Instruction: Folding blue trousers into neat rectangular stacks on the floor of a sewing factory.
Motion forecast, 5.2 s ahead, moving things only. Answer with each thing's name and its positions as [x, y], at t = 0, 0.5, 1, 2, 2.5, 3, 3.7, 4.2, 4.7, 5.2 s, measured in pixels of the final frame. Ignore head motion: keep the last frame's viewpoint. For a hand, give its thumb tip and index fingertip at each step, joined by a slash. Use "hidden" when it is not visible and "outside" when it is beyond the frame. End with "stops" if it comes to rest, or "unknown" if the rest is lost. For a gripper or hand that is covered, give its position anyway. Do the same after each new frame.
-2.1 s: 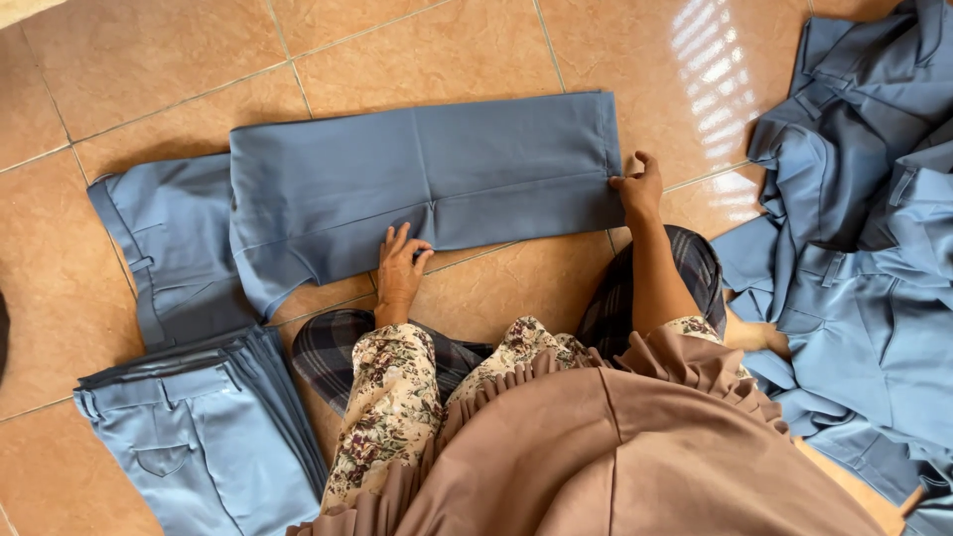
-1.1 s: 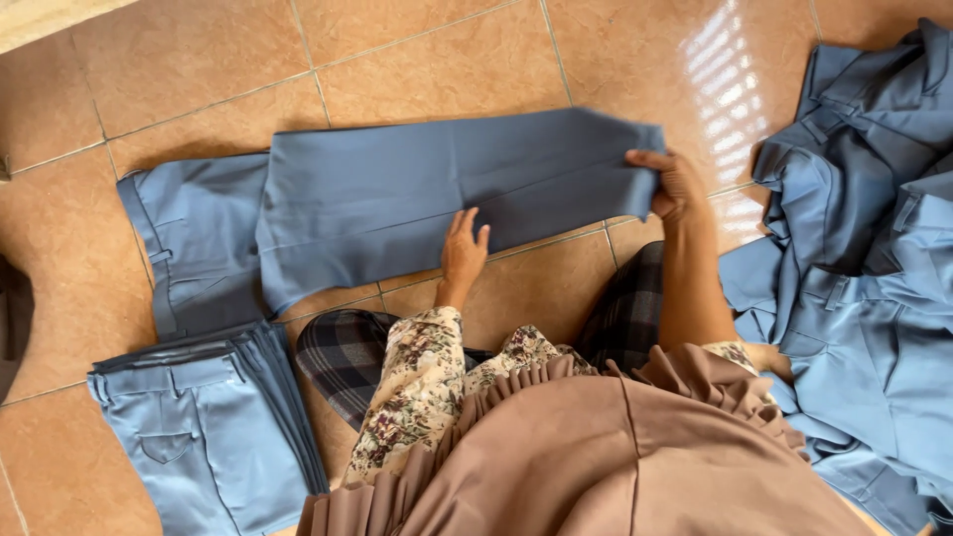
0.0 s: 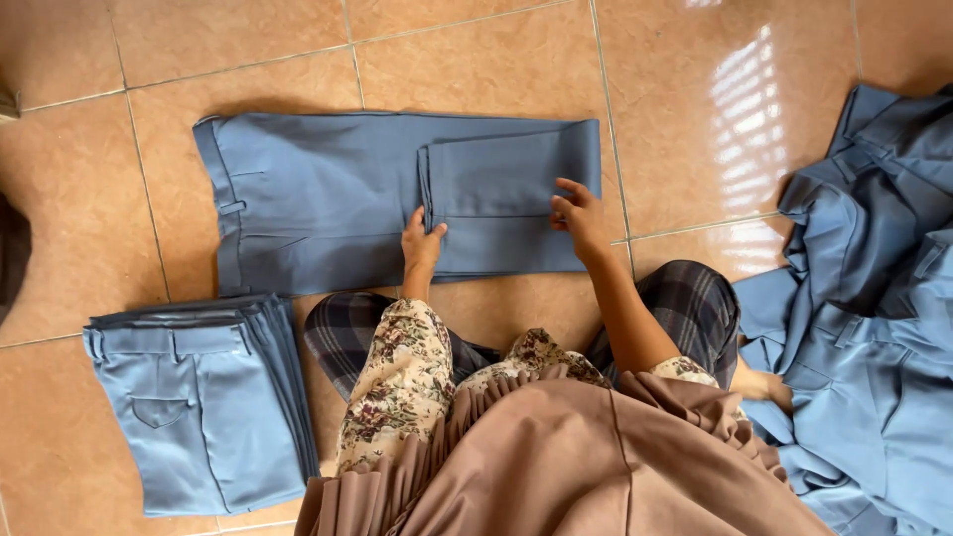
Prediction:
blue trousers: [402, 201] [400, 201] [404, 201] [540, 178] [518, 193] [519, 194] [418, 228] [496, 174] [491, 176] [501, 174]
left hand: [444, 225]/[421, 208] [484, 235]/[479, 200] [447, 252]/[429, 223] [466, 199]/[489, 202] [432, 241]/[425, 241] [453, 253]/[427, 256] [411, 242]/[401, 230] [512, 227]/[517, 235] [502, 271]/[501, 284] [400, 240]/[406, 231]
right hand: [552, 197]/[558, 180] [505, 224]/[508, 194] [575, 228]/[600, 200] [522, 202]/[536, 167] [561, 250]/[573, 222] [543, 268]/[571, 221] [513, 281]/[502, 264] [547, 247]/[578, 227] [541, 265]/[564, 236] [558, 276]/[568, 266]

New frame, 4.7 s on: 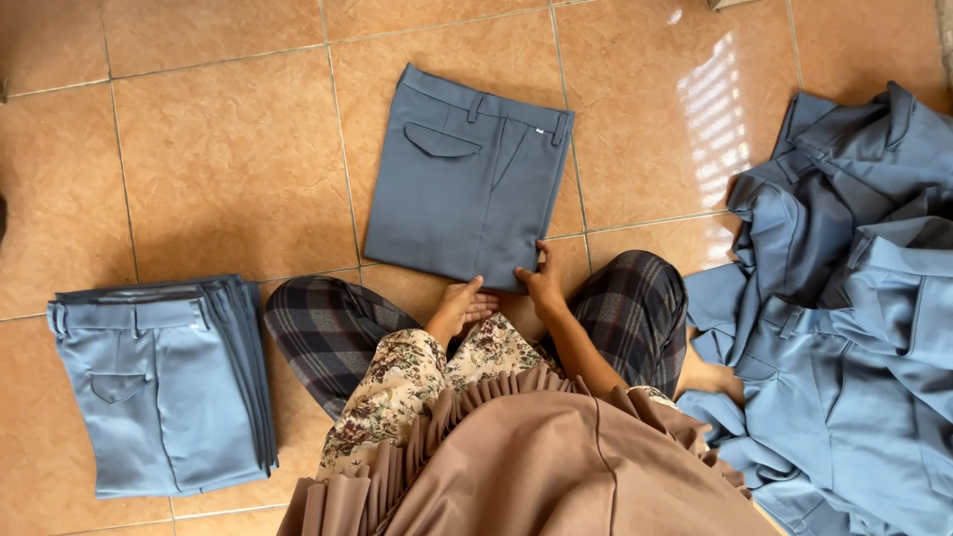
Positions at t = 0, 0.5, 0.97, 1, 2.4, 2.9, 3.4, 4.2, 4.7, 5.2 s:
blue trousers: [469, 179] [480, 176] [484, 177] [484, 179] [484, 195] [485, 189] [487, 195] [444, 207] [193, 393] [222, 407]
left hand: [479, 274]/[478, 287] [375, 242]/[381, 233] [386, 240]/[385, 237] [386, 242]/[383, 240] [377, 256]/[372, 257] [483, 291]/[479, 300] [498, 275]/[481, 278] [366, 297]/[379, 272] [212, 503]/[194, 492] [251, 511]/[235, 509]
right hand: [518, 268]/[541, 240] [534, 279]/[545, 269] [543, 279]/[551, 276] [542, 279]/[550, 276] [559, 201]/[566, 204] [570, 180]/[581, 182] [552, 205]/[573, 205] [498, 132]/[495, 124] [235, 310]/[250, 271] [261, 353]/[274, 311]

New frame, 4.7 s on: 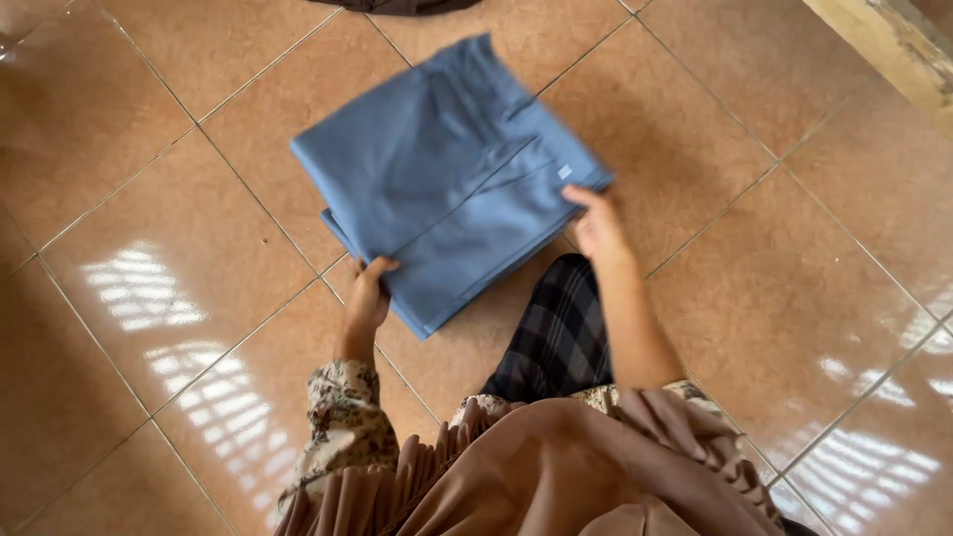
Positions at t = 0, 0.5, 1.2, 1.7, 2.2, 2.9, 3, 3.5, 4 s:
blue trousers: [447, 186] [436, 211] [439, 203] [439, 203] [439, 203] [439, 203] [439, 203] hidden hidden
left hand: [401, 264]/[389, 241] [389, 291]/[379, 277] [325, 268]/[304, 266] [494, 189]/[481, 164] [672, 230]/[667, 212] [772, 394]/[779, 378] [797, 435]/[807, 420] outside outside
right hand: [567, 184]/[591, 171] [526, 220]/[556, 206] [560, 211]/[580, 192] [545, 206]/[562, 175] [700, 275]/[735, 260] [834, 481]/[867, 491] [838, 519]/[871, 534] outside outside

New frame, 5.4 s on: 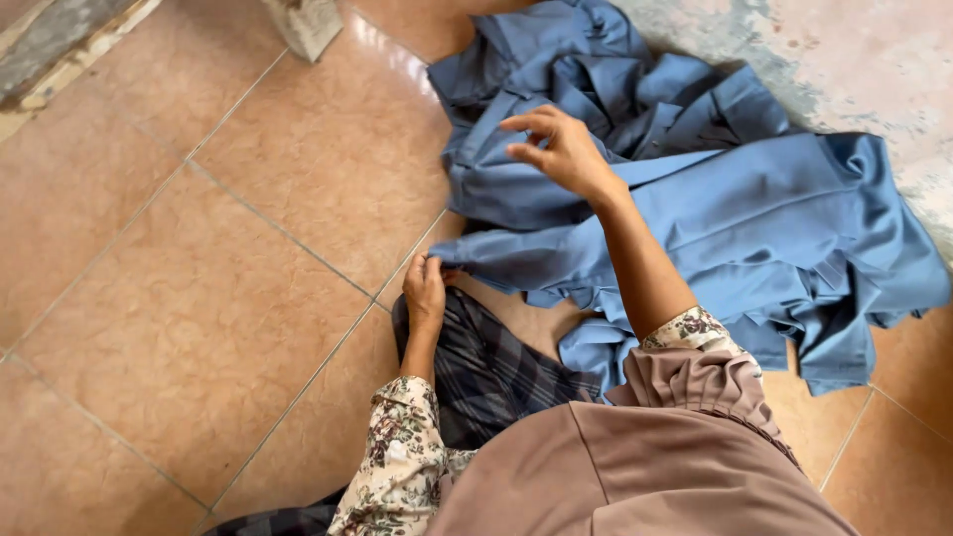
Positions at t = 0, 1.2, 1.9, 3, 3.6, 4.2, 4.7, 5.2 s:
blue trousers: [670, 216] [628, 233] [609, 227] [437, 241] [299, 313] [249, 387] [203, 415] outside
left hand: [442, 251]/[445, 250] [429, 241]/[400, 248] [379, 222]/[358, 198] [208, 379]/[192, 368] outside/[89, 534] [230, 447]/[252, 456] [121, 509]/[160, 483] outside
right hand: [509, 156]/[502, 127] [476, 277]/[466, 273] [555, 248]/[538, 233] [405, 282]/[395, 277] [293, 383]/[267, 385] [268, 452]/[252, 453] [404, 293]/[403, 293] [317, 303]/[304, 306]

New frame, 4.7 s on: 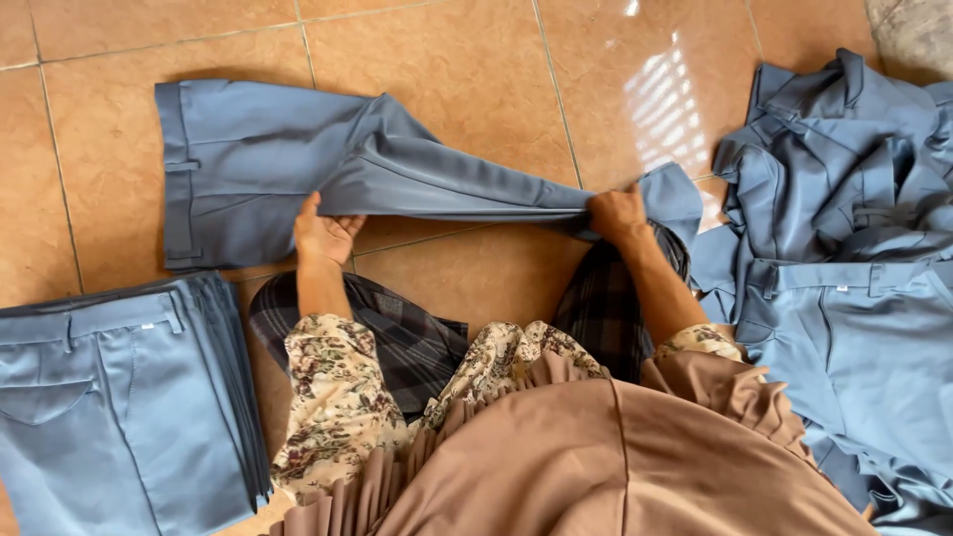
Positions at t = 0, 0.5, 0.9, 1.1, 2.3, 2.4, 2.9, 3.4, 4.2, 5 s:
blue trousers: [417, 171] [345, 154] [361, 198] [361, 198] [413, 194] [413, 197] [396, 195] [365, 204] [459, 192] [449, 200]
left hand: [306, 189]/[331, 195] [141, 190]/[163, 166] [252, 242]/[229, 223] [284, 214]/[225, 227] [489, 238]/[485, 205] [519, 241]/[517, 207] [520, 205]/[520, 196] [411, 238]/[398, 227] [504, 245]/[495, 216] [380, 237]/[377, 238]
right hand: [598, 213]/[593, 212] [605, 157]/[596, 151] [581, 223]/[565, 211] [571, 194]/[592, 171] [662, 161]/[694, 140] [693, 163]/[724, 136] [551, 151]/[610, 86] [557, 200]/[568, 176] [640, 167]/[648, 138] [500, 211]/[508, 187]

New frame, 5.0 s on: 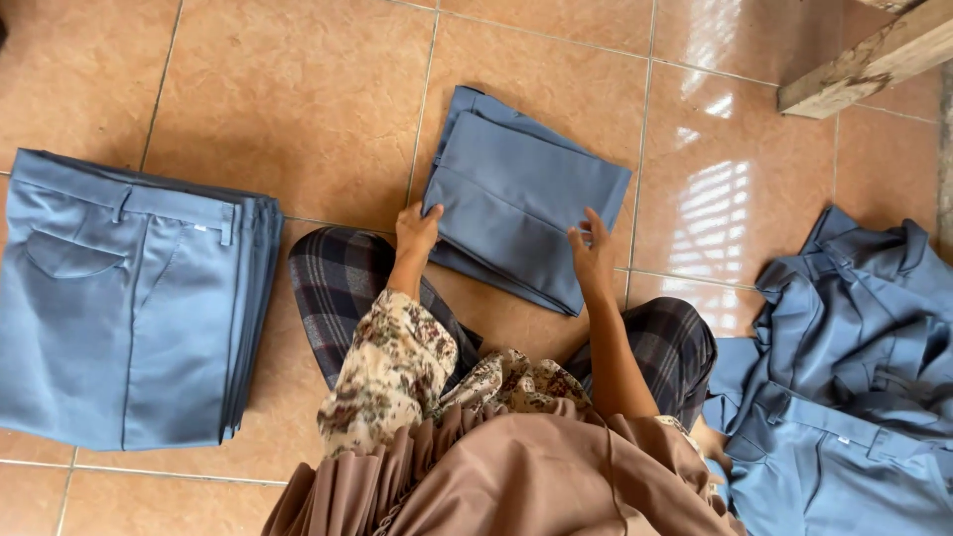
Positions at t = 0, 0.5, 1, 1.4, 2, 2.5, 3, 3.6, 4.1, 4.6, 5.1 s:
blue trousers: [521, 201] [532, 200] [531, 198] [535, 195] [532, 191] [531, 191] [527, 218] [471, 209] [528, 201] [532, 208] [519, 231]
left hand: [438, 208]/[433, 208] [452, 247]/[438, 199] [491, 221]/[483, 193] [490, 217]/[488, 186] [489, 211]/[488, 180] [487, 208]/[485, 181] [469, 254]/[433, 234] [478, 206]/[427, 185] [490, 266]/[462, 256] [520, 277]/[484, 261] [465, 271]/[441, 233]
right hand: [570, 230]/[585, 211] [584, 246]/[598, 222] [564, 229]/[576, 206] [530, 196]/[546, 166] [590, 170]/[616, 151] [583, 229]/[608, 213] [586, 239]/[611, 220] [527, 295]/[529, 270] [550, 266]/[545, 274] [588, 251]/[576, 258] [629, 213]/[623, 216]

